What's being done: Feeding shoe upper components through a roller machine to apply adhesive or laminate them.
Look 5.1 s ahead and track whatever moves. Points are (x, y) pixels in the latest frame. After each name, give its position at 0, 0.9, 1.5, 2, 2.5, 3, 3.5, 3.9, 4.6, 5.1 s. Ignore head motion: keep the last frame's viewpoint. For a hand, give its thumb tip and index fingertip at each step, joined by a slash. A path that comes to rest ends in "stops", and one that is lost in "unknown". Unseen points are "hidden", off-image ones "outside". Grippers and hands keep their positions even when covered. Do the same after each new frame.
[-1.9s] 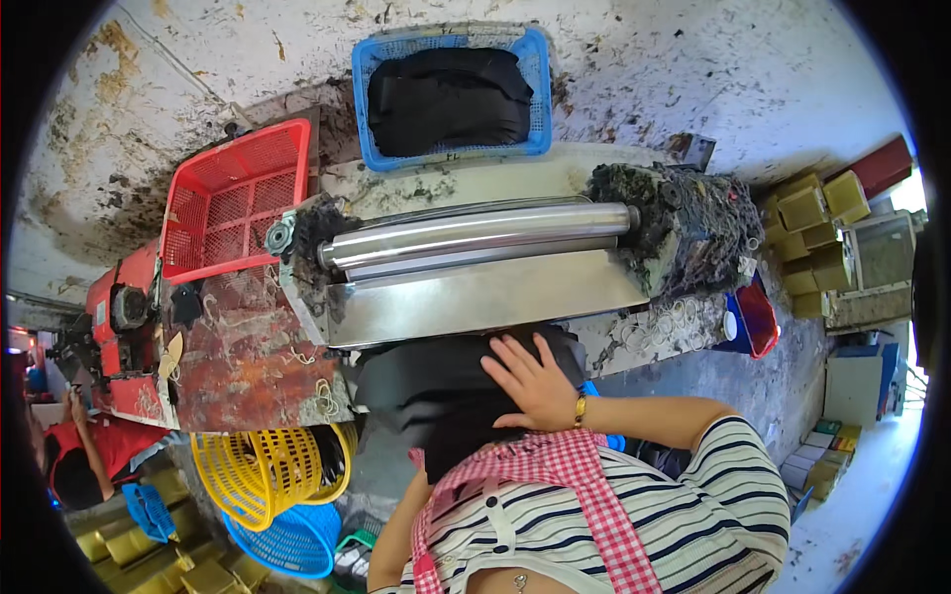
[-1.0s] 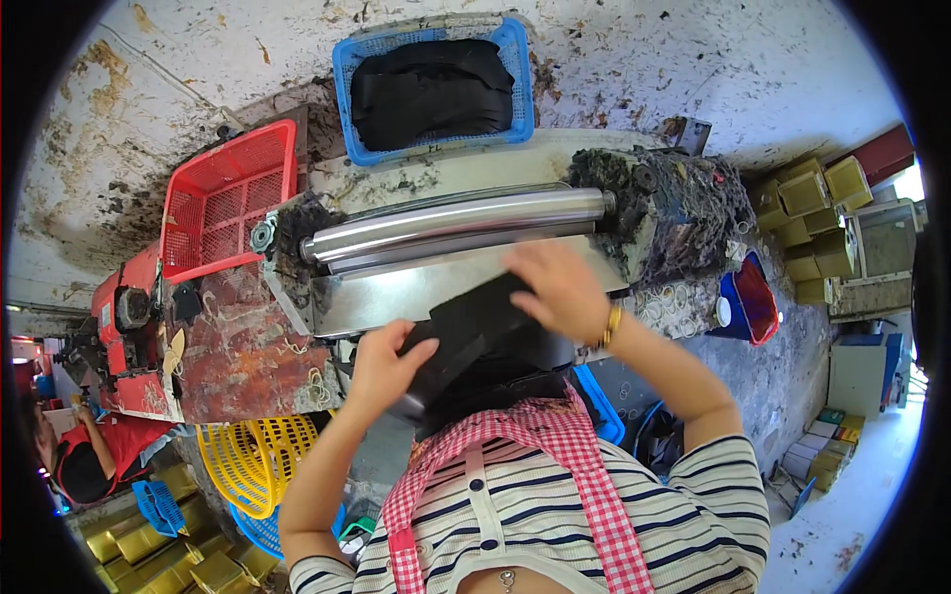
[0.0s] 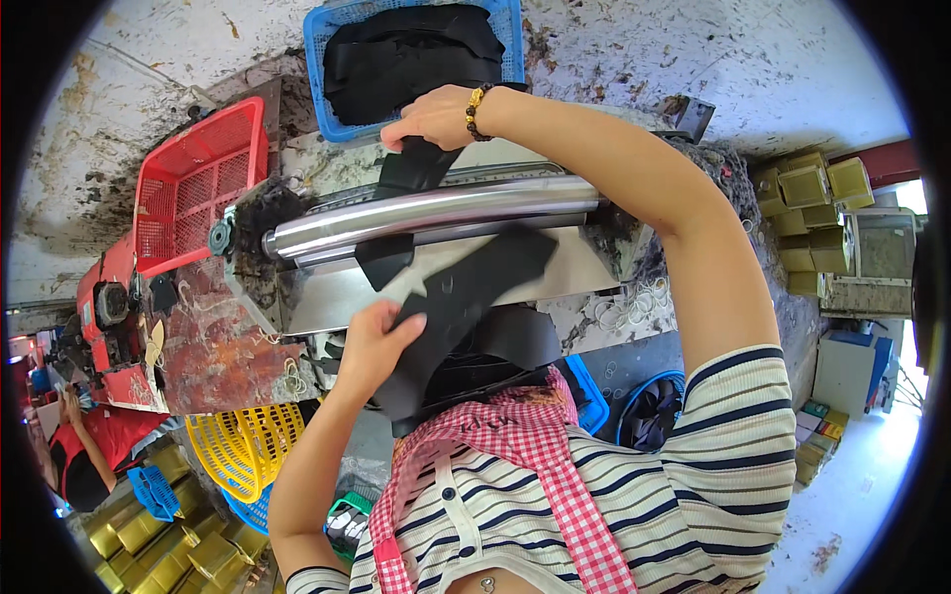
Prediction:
stack of black shoe upper pieces: (490, 359) (490, 359) (490, 359) (464, 353) (460, 344) (454, 332) (446, 324) (434, 333) (445, 356) (431, 360)
black shoe upper piece: (407, 181) (505, 137) (513, 148) (520, 127) hidden hidden hidden hidden hidden hidden
black shoe upper piece: (458, 297) (413, 167) (375, 167) hidden hidden hidden hidden hidden hidden hidden
black shoe upper piece: hidden (443, 287) (454, 269) (413, 174) (452, 118) (158, 93) (220, 200) stops
black shoe upper piece: hidden hidden hidden hidden hidden hidden hidden hidden (400, 267) (395, 168)
left hand: (420, 323)/(409, 320) (411, 337)/(412, 353) (432, 280)/(404, 260) (437, 389)/(433, 350) (444, 385)/(433, 337) (434, 363)/(443, 329) (429, 365)/(443, 329) (432, 389)/(445, 365) (411, 377)/(392, 355) (402, 382)/(398, 364)
right hand: (435, 135)/(409, 147) (451, 125)/(425, 136) (473, 168)/(438, 152) (484, 133)/(440, 111) (501, 96)/(455, 78) (195, 93)/(174, 90) (329, 150)/(339, 147) (269, 156)/(266, 149) (389, 172)/(420, 185) (429, 139)/(411, 123)

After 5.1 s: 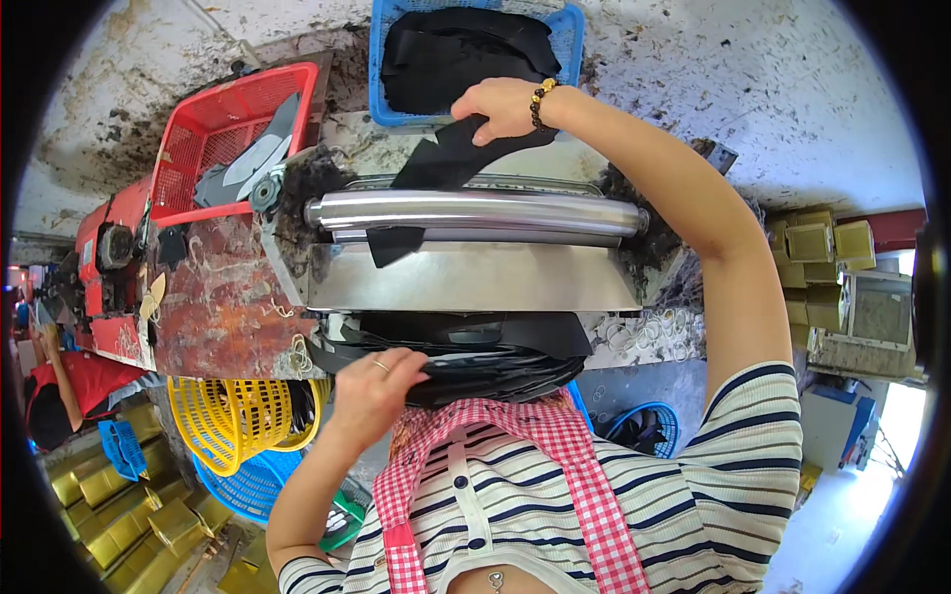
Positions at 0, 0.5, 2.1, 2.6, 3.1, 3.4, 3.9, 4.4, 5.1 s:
stack of black shoe upper pieces: (468, 356) (526, 334) (526, 334) (526, 334) (526, 334) (509, 346) (434, 372) (436, 342) (500, 357)
black shoe upper piece: (441, 163) (448, 145) (435, 147) hidden hidden hidden hidden hidden hidden
black shoe upper piece: hidden (477, 373) (450, 269) (437, 162) (419, 153) (404, 149) hidden hidden hidden
black shoe upper piece: hidden hidden (461, 372) (474, 277) (431, 246) (450, 163) hidden hidden hidden
black shoe upper piece: hidden hidden hidden (522, 309) (462, 293) (443, 267) (475, 111) (242, 7) (235, 158)
left hand: (422, 376)/(422, 358) (415, 381)/(422, 358) (421, 390)/(428, 361) (433, 299)/(434, 315) (435, 350)/(435, 348) (417, 390)/(420, 357) (441, 387)/(454, 365) (452, 377)/(457, 342) (424, 336)/(425, 349)
right hand: (481, 141)/(464, 122) (494, 137)/(475, 112) (503, 164)/(496, 162) (520, 140)/(474, 142) (514, 162)/(477, 151) (523, 190)/(513, 168) (510, 82)/(503, 63) outside (436, 147)/(427, 140)

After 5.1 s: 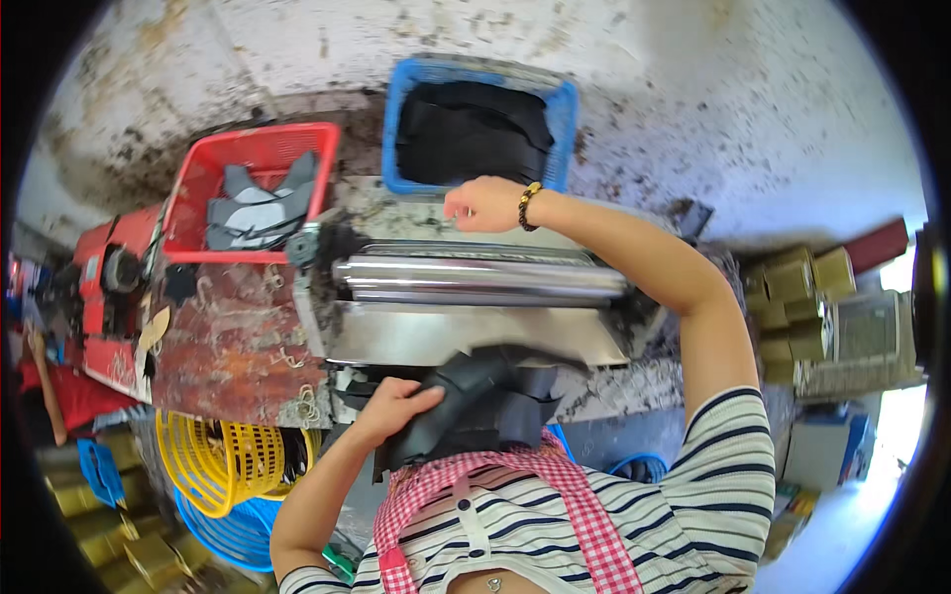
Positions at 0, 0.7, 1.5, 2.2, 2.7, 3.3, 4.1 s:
stack of black shoe upper pieces: (505, 416) (505, 416) (505, 416) (450, 405) (448, 403) (461, 404) (509, 406)
black shoe upper piece: (468, 379) (477, 247) (433, 214) hidden hidden hidden hidden
black shoe upper piece: hidden (479, 367) (478, 249) (445, 221) hidden hidden hidden
black shoe upper piece: hidden hidden (482, 360) (472, 250) (399, 136) (265, 208) (265, 208)
left hand: (442, 392)/(440, 404) (444, 395)/(441, 394) (454, 368)/(441, 357) (461, 442)/(461, 427) (471, 436)/(480, 424) (463, 425)/(455, 416) (456, 386)/(452, 396)
right hand: (459, 223)/(451, 215) (521, 226)/(503, 213) (519, 217)/(511, 219) (537, 208)/(532, 192) (405, 73)/(394, 67) (339, 214)/(323, 216) (502, 236)/(490, 236)

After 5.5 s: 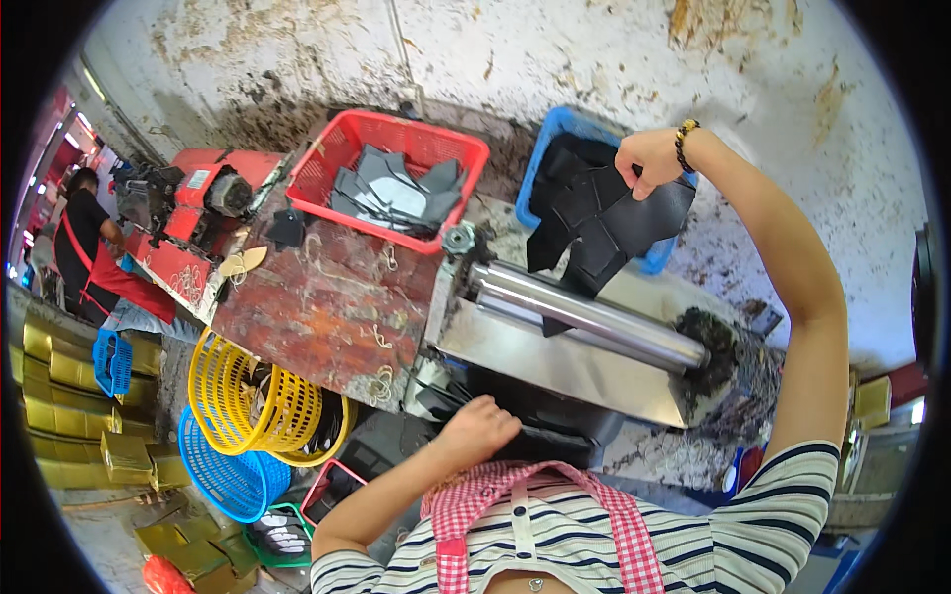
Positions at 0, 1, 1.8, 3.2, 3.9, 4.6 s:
stack of black shoe upper pieces: (520, 419) (560, 445) (560, 445) (560, 445) (571, 435) (551, 428)
black shoe upper piece: (606, 245) (392, 190) stops
black shoe upper piece: hidden (546, 402) (574, 291) hidden hidden hidden
black shoe upper piece: hidden hidden (538, 397) (562, 268) (562, 269) hidden
black shoe upper piece: hidden hidden hidden (556, 374) (557, 354) (588, 268)
black shoe upper piece: hidden hidden hidden hidden (541, 439) (562, 348)
left hand: (496, 437)/(507, 426) (523, 419)/(516, 421) (547, 382)/(528, 399) (515, 405)/(505, 415) (525, 422)/(522, 417) (510, 413)/(499, 384)
right hand: (643, 198)/(640, 184) (568, 240)/(555, 233) (623, 282)/(611, 289) (621, 287)/(623, 284) (633, 311)/(632, 305) (653, 296)/(659, 282)

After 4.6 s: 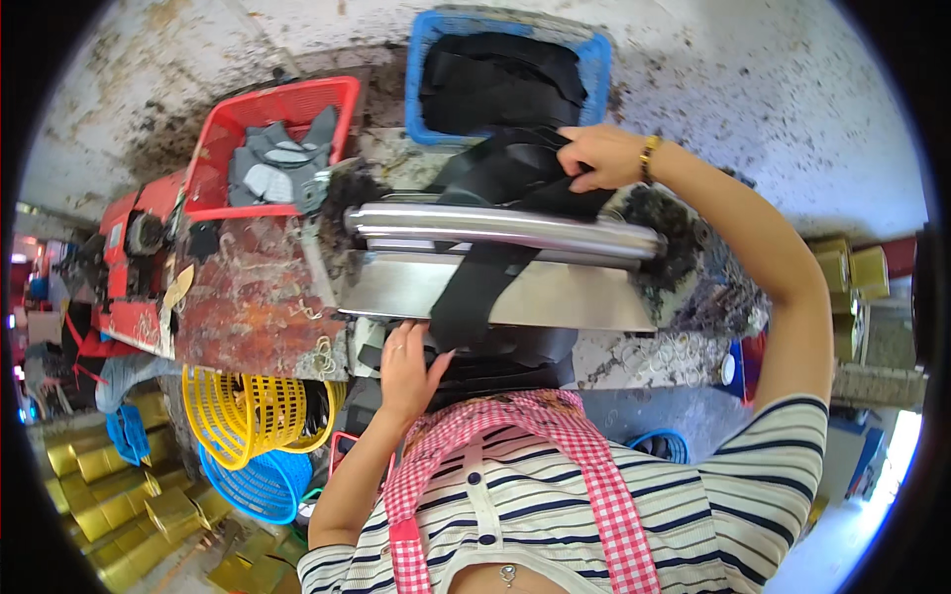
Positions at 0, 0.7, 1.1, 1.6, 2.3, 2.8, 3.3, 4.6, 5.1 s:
stack of black shoe upper pieces: (498, 361) (469, 351) (462, 348) (511, 371) stops
black shoe upper piece: (487, 270) (462, 77) (230, 73) (272, 165) stops
black shoe upper piece: hidden hidden hidden (486, 335) (478, 301) (478, 293) (484, 294) (488, 89) (277, 320)
black shoe upper piece with gray backing: hidden hidden hidden hidden hidden hidden hidden (548, 66) (291, 73)
left hand: (450, 355)/(429, 327) (475, 384)/(495, 364) (476, 390)/(484, 370) (457, 354)/(457, 361) (447, 365)/(443, 360) (460, 370)/(440, 355) (557, 219)/(539, 199) (468, 88)/(459, 72) (250, 385)/(234, 363)
right hand: (579, 189)/(583, 170) (460, 9)/outside (269, 144)/(272, 140) (497, 142)/(486, 141) (554, 210)/(553, 209) (556, 219)/(561, 220) (560, 221)/(559, 215) (550, 63)/(526, 85) (318, 92)/(285, 77)

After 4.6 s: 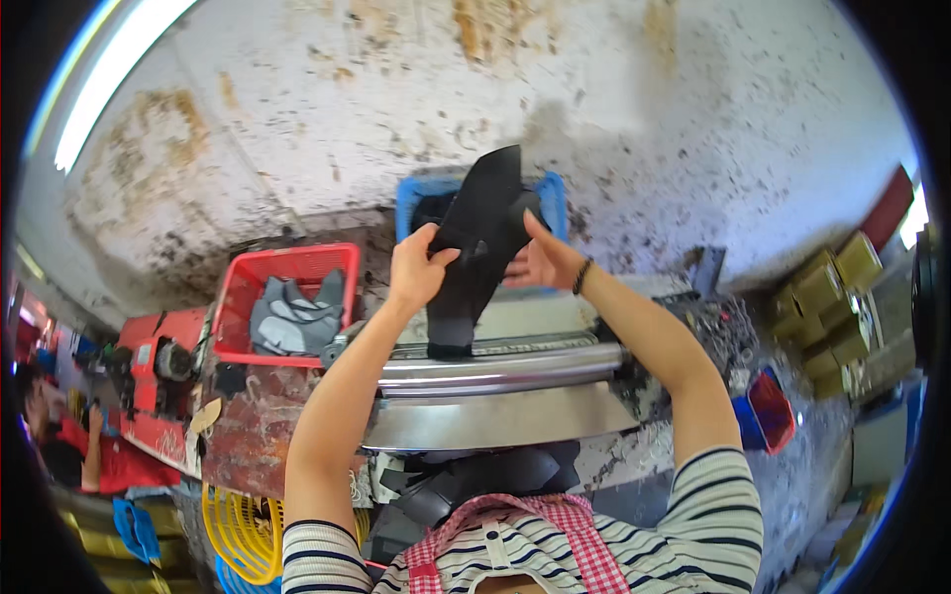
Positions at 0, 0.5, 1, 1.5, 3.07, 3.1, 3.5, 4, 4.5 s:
stack of black shoe upper pieces: (483, 478) (483, 478) (483, 478) (498, 476) (545, 466) (545, 466) (545, 466) (475, 476) (477, 461)
black shoe upper piece: (475, 249) (325, 443) (493, 413) (467, 386) (481, 307) (485, 305) hidden hidden hidden
black shoe upper piece with gray backing: (523, 215) (312, 231) (307, 303) stops
black shoe upper piece: hidden hidden hidden hidden (490, 421) (494, 411) (498, 335) (485, 321) hidden
black shoe upper piece: hidden hidden hidden hidden (491, 493) (491, 493) (521, 425) (499, 370) (453, 266)
left hand: (459, 251)/(451, 238) (299, 490)/(287, 472) (486, 422)/(464, 404) (468, 499)/(446, 465) (481, 501)/(480, 489) (480, 505)/(479, 493) (487, 451)/(475, 450) (475, 509)/(471, 493) (480, 496)/(487, 482)
right hand: (522, 219)/(506, 240) (340, 256)/(313, 241) (459, 333)/(477, 327) (505, 325)/(482, 307) (543, 334)/(538, 330) (543, 334)/(537, 327) (556, 319)/(548, 326) (566, 306)/(568, 293) (471, 202)/(469, 191)

